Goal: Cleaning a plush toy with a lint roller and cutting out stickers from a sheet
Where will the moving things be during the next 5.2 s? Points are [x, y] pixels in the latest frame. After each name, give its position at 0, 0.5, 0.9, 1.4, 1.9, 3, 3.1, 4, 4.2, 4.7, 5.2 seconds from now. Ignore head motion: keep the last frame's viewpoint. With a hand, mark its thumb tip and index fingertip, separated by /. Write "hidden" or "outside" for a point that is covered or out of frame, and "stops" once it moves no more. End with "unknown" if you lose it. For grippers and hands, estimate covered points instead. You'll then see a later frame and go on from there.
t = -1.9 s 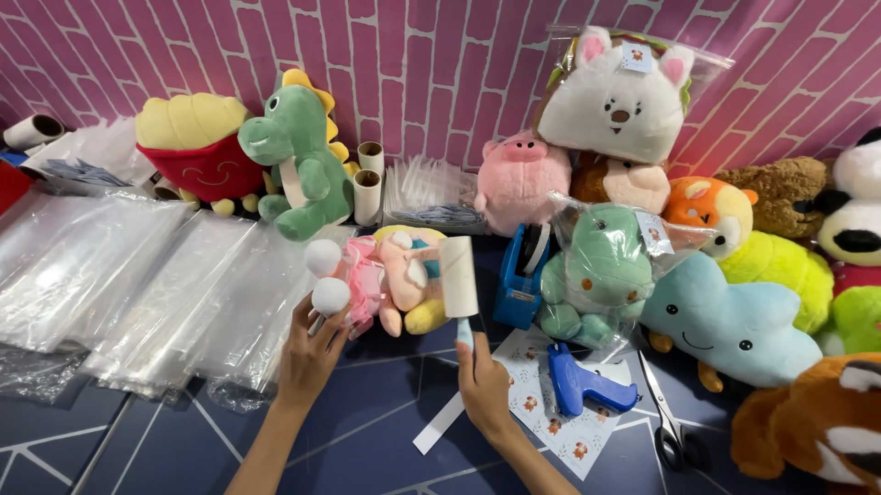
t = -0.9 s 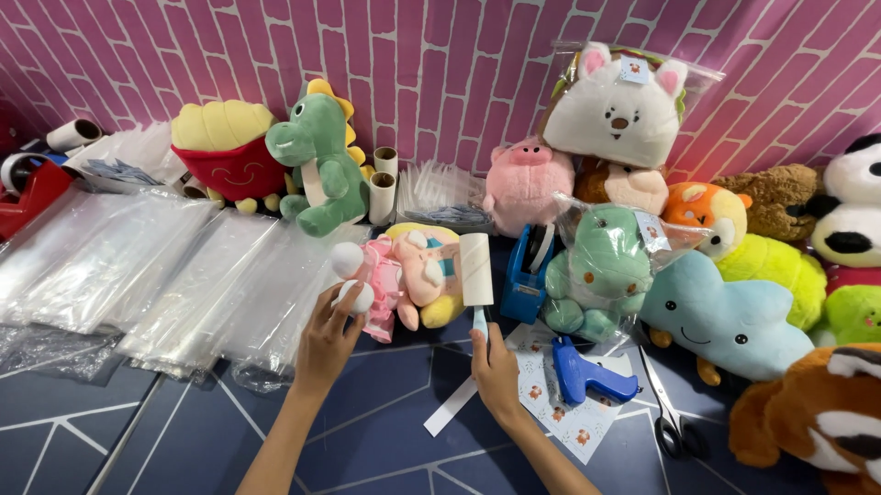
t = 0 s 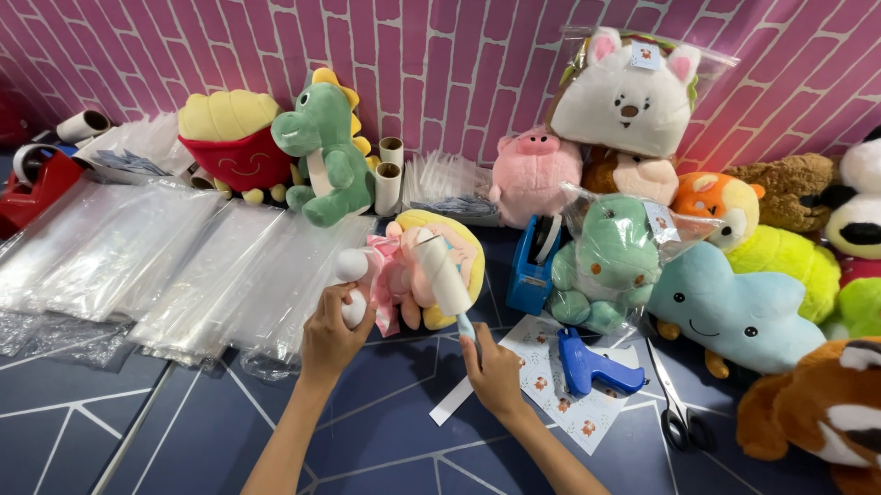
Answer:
lint roller with light blue handle: [449, 286] [444, 290] [437, 294] [446, 289] [452, 286] [452, 286] [433, 298] [476, 275] [408, 311] [423, 301] [431, 297]
left hand: [369, 307]/[348, 293] [362, 315]/[356, 268] [361, 314]/[372, 270] [363, 301]/[351, 300] [368, 306]/[366, 289] [362, 298]/[364, 284] [363, 298]/[356, 285] [358, 303]/[360, 289] stops
right hand: [462, 337]/[468, 332] [459, 341]/[465, 331] [455, 346]/[463, 334] [459, 341]/[466, 329] [464, 339]/[469, 329] [460, 338]/[464, 329] [450, 345]/[456, 334] [478, 327]/[475, 324] [437, 352]/[445, 339] [445, 347]/[455, 333] [448, 345]/[458, 331]

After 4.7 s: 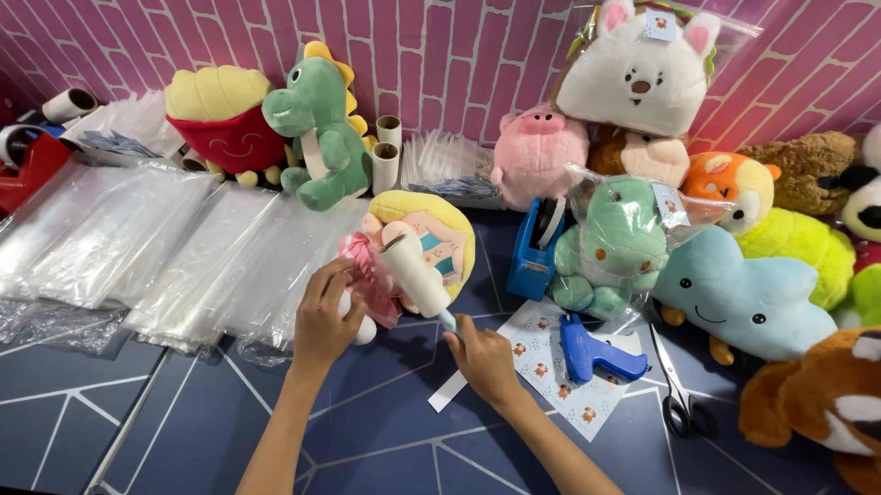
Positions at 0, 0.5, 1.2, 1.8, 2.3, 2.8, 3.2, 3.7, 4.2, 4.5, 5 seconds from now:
lint roller with light blue handle: [423, 285] [430, 281] [423, 281] [454, 264] [425, 279] [421, 283] [412, 288] [430, 280] [446, 269] [451, 265] [432, 280]
right hand: [445, 331]/[455, 317] [448, 330]/[459, 316] [448, 329]/[457, 314] [463, 317]/[469, 308] [447, 327]/[462, 315] [446, 330]/[461, 318] [441, 334]/[456, 321] [452, 326]/[461, 314] [460, 319]/[468, 311] [467, 316]/[474, 310] [450, 327]/[466, 308]

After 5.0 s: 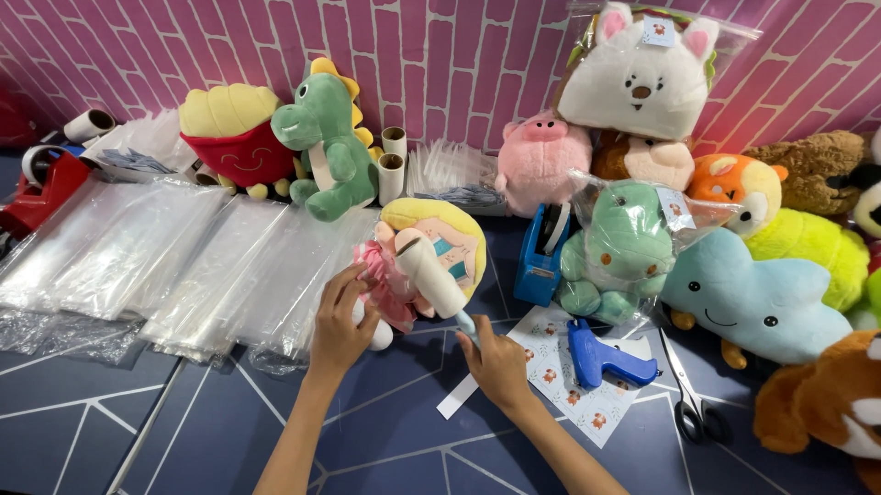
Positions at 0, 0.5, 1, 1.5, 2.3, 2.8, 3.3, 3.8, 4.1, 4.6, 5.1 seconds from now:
lint roller with light blue handle: [439, 287] [427, 293] [428, 294] [467, 272] [448, 282] [428, 298] [442, 292] [453, 287] [453, 287] [451, 286] [471, 275]
left hand: [369, 301]/[369, 289] [367, 301]/[366, 292] [368, 301]/[367, 292] [367, 303]/[372, 289] [372, 303]/[372, 275] [387, 316]/[363, 272] [379, 307]/[352, 271] [383, 308]/[358, 265] [389, 308]/[354, 271] [378, 300]/[348, 265] [374, 297]/[351, 267]

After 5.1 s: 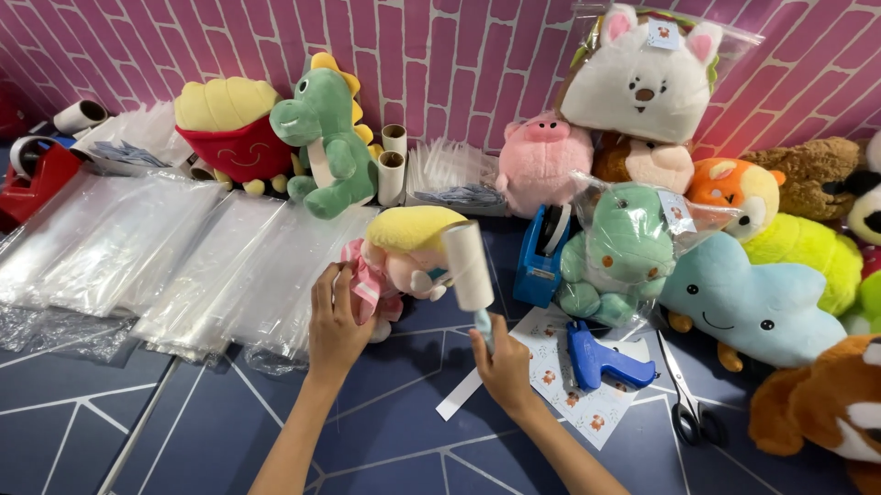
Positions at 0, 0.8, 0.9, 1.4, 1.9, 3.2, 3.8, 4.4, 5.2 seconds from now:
lint roller with light blue handle: [472, 278] [495, 268] [494, 265] [494, 267] [474, 276] [416, 308] [459, 276] [484, 267] [450, 282]
left hand: [375, 298]/[353, 268] [362, 305]/[359, 262] [381, 306]/[360, 262] [379, 307]/[362, 263] [379, 309]/[360, 256] [358, 303]/[366, 266] [390, 302]/[372, 291] [387, 299]/[380, 282] [383, 329]/[370, 280]
right hand: [471, 328]/[483, 322] [489, 320]/[488, 313] [486, 317]/[490, 310] [484, 320]/[489, 314] [472, 327]/[483, 322] [450, 347]/[460, 333] [470, 325]/[484, 315] [483, 320]/[492, 309] [460, 331]/[475, 318]

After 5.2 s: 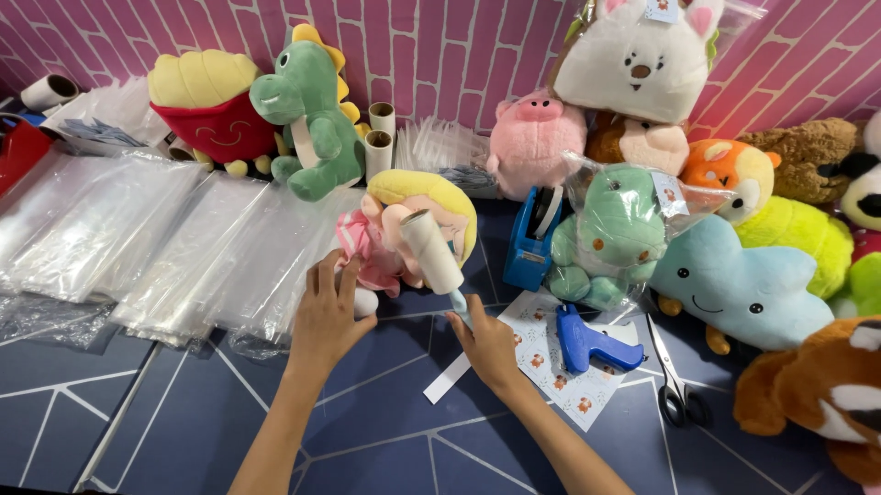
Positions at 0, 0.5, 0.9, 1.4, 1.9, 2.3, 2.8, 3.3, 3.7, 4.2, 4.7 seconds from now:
plush doll with yellow hair and pink dress: [405, 238] [404, 256] [403, 252] [400, 247] [386, 243] [387, 244] [396, 246] stops
lint roller with light blue handle: [439, 264] [447, 261] [483, 248] [483, 244] [469, 251] [463, 253] [458, 251] [406, 291] [475, 246] [457, 255] [409, 286]
left hand: [371, 311]/[357, 262] [361, 299]/[352, 258] [366, 298]/[352, 260] [362, 286]/[340, 256] [349, 275]/[327, 253] [350, 277]/[328, 255] [362, 288]/[338, 255] [369, 295]/[344, 255] stops
right hand: [448, 313]/[464, 300] [458, 314]/[467, 307] [476, 300]/[481, 299] [479, 299]/[483, 296] [470, 305]/[476, 304] [468, 307]/[478, 302] [464, 307]/[474, 299] [437, 333]/[449, 319] [477, 299]/[476, 300] [464, 305]/[472, 300] [441, 331]/[452, 317]

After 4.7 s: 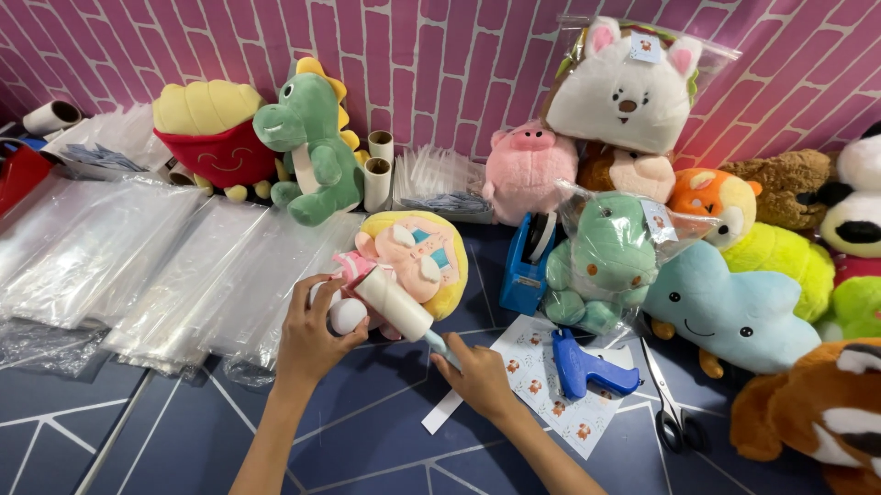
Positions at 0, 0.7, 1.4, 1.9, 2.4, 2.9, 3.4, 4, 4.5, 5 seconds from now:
lint roller with light blue handle: [403, 311] [422, 294] [476, 270] [474, 271] [466, 274] [460, 277] [446, 282] [417, 298] [449, 280] [478, 270]
left hand: [366, 321]/[342, 282] [362, 321]/[342, 282] [368, 323]/[348, 295] [367, 328]/[356, 276] [369, 328]/[348, 295] [370, 329]/[348, 297] [368, 327]/[349, 303] [366, 325]/[345, 300] [365, 328]/[340, 298] [370, 323]/[349, 298]
right hand: [436, 355]/[446, 340] [444, 343]/[455, 328] [472, 322]/[474, 320] [473, 324]/[474, 322] [467, 328]/[475, 322] [461, 330]/[473, 322] [455, 335]/[468, 323] [441, 346]/[454, 329] [456, 332]/[471, 324] [473, 321]/[476, 320]

